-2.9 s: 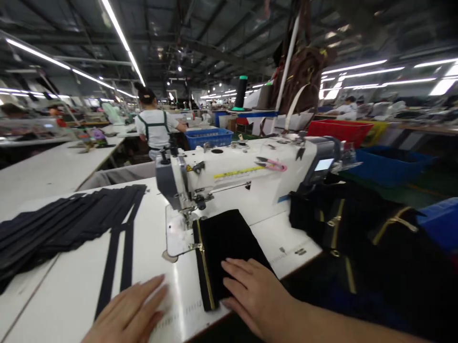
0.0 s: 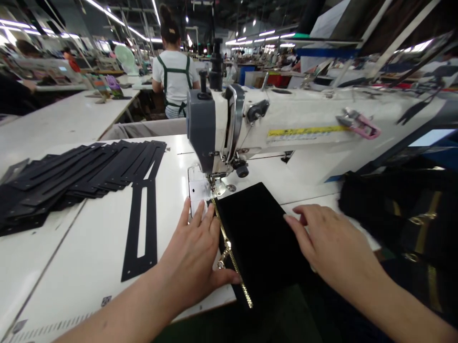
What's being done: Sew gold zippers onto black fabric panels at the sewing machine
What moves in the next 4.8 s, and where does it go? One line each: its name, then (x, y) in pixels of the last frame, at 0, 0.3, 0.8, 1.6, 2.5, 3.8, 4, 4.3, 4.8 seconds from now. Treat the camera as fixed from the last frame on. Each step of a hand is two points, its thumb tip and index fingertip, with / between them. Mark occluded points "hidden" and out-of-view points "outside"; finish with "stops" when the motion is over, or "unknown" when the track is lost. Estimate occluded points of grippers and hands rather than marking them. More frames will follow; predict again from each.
black fabric panel with gold zipper: (259, 240) (257, 236) (255, 243) (254, 252) (259, 252) (261, 223) (268, 223) (266, 226) (260, 220)
black slotted zipper facing strip: (141, 229) (141, 229) (141, 229) (159, 293) (163, 283) (227, 229) (233, 241) (230, 244) (224, 237)
left hand: (243, 280)/(225, 216) (243, 289)/(225, 215) (243, 291)/(224, 215) outside/(156, 289) (162, 242)/(179, 221) (203, 230)/(225, 214) (206, 230)/(222, 217) (206, 229)/(220, 217) (208, 221)/(218, 211)
right hand: (278, 222)/(283, 220) (286, 220)/(294, 228) (268, 219)/(260, 211) (233, 237)/(213, 222) (231, 238)/(220, 215) (233, 236)/(225, 205) (234, 235)/(227, 205) (233, 235)/(218, 208) (231, 229)/(214, 204)

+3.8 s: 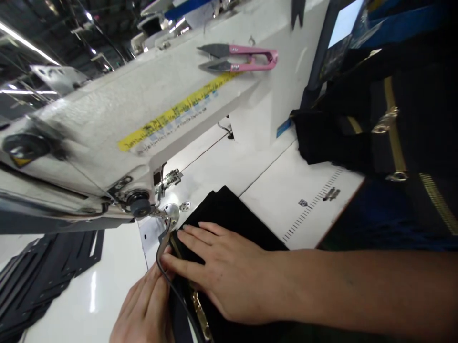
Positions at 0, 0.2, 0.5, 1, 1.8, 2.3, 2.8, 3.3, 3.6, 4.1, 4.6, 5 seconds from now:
black fabric panel with gold zipper: (229, 238) (231, 238) (228, 247) (218, 244) (207, 219) (211, 220) (216, 226) (215, 226) (212, 220) (210, 235) (213, 229) (210, 213)
black slotted zipper facing strip: (177, 291) (191, 301) (194, 303) (191, 292) (181, 263) (185, 266) (194, 276) (191, 265) (189, 259) (180, 260) (182, 259) (178, 247)
left hand: (161, 298)/(177, 262) (162, 299)/(178, 264) (161, 298)/(178, 265) (163, 282)/(175, 256) (154, 261)/(169, 240) (154, 258)/(170, 238) (163, 253)/(173, 239) (159, 248)/(171, 236) (158, 247)/(170, 234) (158, 268)/(171, 251) (161, 261)/(172, 246) (156, 246)/(168, 232)
right hand: (192, 290)/(166, 255) (191, 289)/(172, 250) (192, 288)/(159, 264) (194, 274)/(156, 259) (190, 251)/(159, 238) (187, 250)/(160, 237) (189, 250)/(163, 235) (179, 249)/(158, 232) (182, 244)/(157, 232) (197, 326)/(180, 316) (193, 318)/(186, 310) (183, 277)/(179, 277)

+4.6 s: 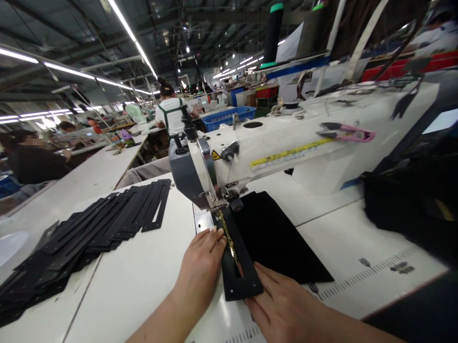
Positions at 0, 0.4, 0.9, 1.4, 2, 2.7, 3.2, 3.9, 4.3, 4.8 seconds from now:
black fabric panel with gold zipper: (273, 240) (269, 226) (262, 214) (260, 213) (260, 216) (261, 214) (264, 214) (261, 220) (264, 216) (261, 209)
black slotted zipper facing strip: (235, 252) (232, 240) (228, 225) (228, 239) (232, 236) (230, 234) (232, 232) (226, 234) (227, 230) (225, 220)
left hand: (220, 246)/(228, 238) (220, 232)/(227, 226) (218, 237)/(225, 223) (213, 252)/(223, 231) (218, 248)/(227, 234) (215, 245)/(226, 233) (218, 246)/(230, 233) (219, 261)/(230, 251) (225, 259)/(233, 252) (222, 239)/(231, 238)
right hand: (251, 300)/(237, 293) (241, 265)/(232, 265) (236, 250)/(239, 249) (231, 228)/(228, 230) (231, 224)/(227, 227) (228, 221)/(220, 223) (232, 207)/(229, 211) (241, 262)/(238, 264) (240, 260)/(240, 265) (234, 246)/(235, 250)

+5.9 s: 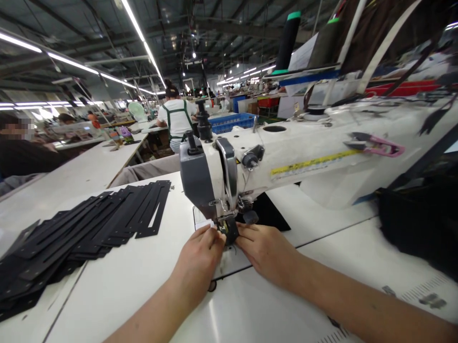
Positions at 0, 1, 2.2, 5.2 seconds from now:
black fabric panel with gold zipper: (263, 213) (259, 210) (286, 255) (296, 264)
black slotted zipper facing strip: (229, 229) (226, 226) (261, 227) (267, 221)
left hand: (222, 243)/(230, 242) (219, 236)/(223, 236) (233, 279)/(239, 281) (276, 281)/(281, 272)
right hand: (240, 243)/(232, 244) (237, 237)/(233, 242) (243, 270)/(226, 281) unknown

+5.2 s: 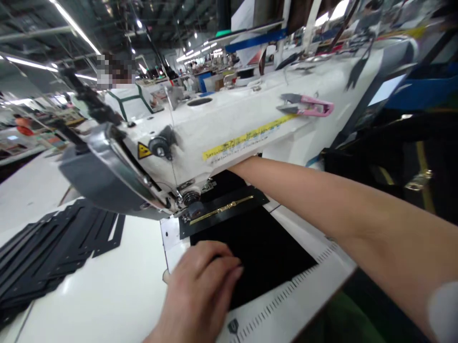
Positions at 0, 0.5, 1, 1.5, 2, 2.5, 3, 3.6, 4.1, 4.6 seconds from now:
black fabric panel with gold zipper: (250, 243) (240, 243) (238, 242) (241, 245) (241, 238) (238, 235) (237, 235) (220, 265) (215, 284) (215, 288)
black slotted zipper facing strip: (223, 208) (224, 205) (224, 204) (219, 205) (221, 200) (221, 196) (220, 196) (205, 281) (205, 280) (201, 294)
left hand: (233, 266)/(238, 254) (175, 236)/(185, 233) (182, 239)/(188, 237) (181, 243)/(190, 235) (182, 239)/(190, 233) (182, 234)/(188, 233) (182, 230)/(186, 232) (178, 275)/(189, 268) (172, 285)/(183, 266) (178, 295)/(187, 276)

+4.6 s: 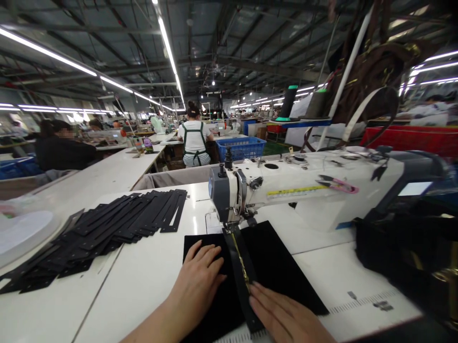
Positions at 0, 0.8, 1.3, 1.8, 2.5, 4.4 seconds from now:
black fabric panel with gold zipper: (254, 274) (262, 266) (264, 244) (265, 257) (271, 271) (267, 224)
black slotted zipper facing strip: (244, 274) (247, 233) (236, 234) (241, 252) (240, 274) (227, 212)
left hand: (222, 273)/(231, 263) (235, 234)/(244, 234) unknown
right hand: (275, 305)/(251, 294) (216, 308)/(207, 310) (270, 217)/(268, 219) (273, 213)/(261, 210) (265, 222)/(263, 228) unknown

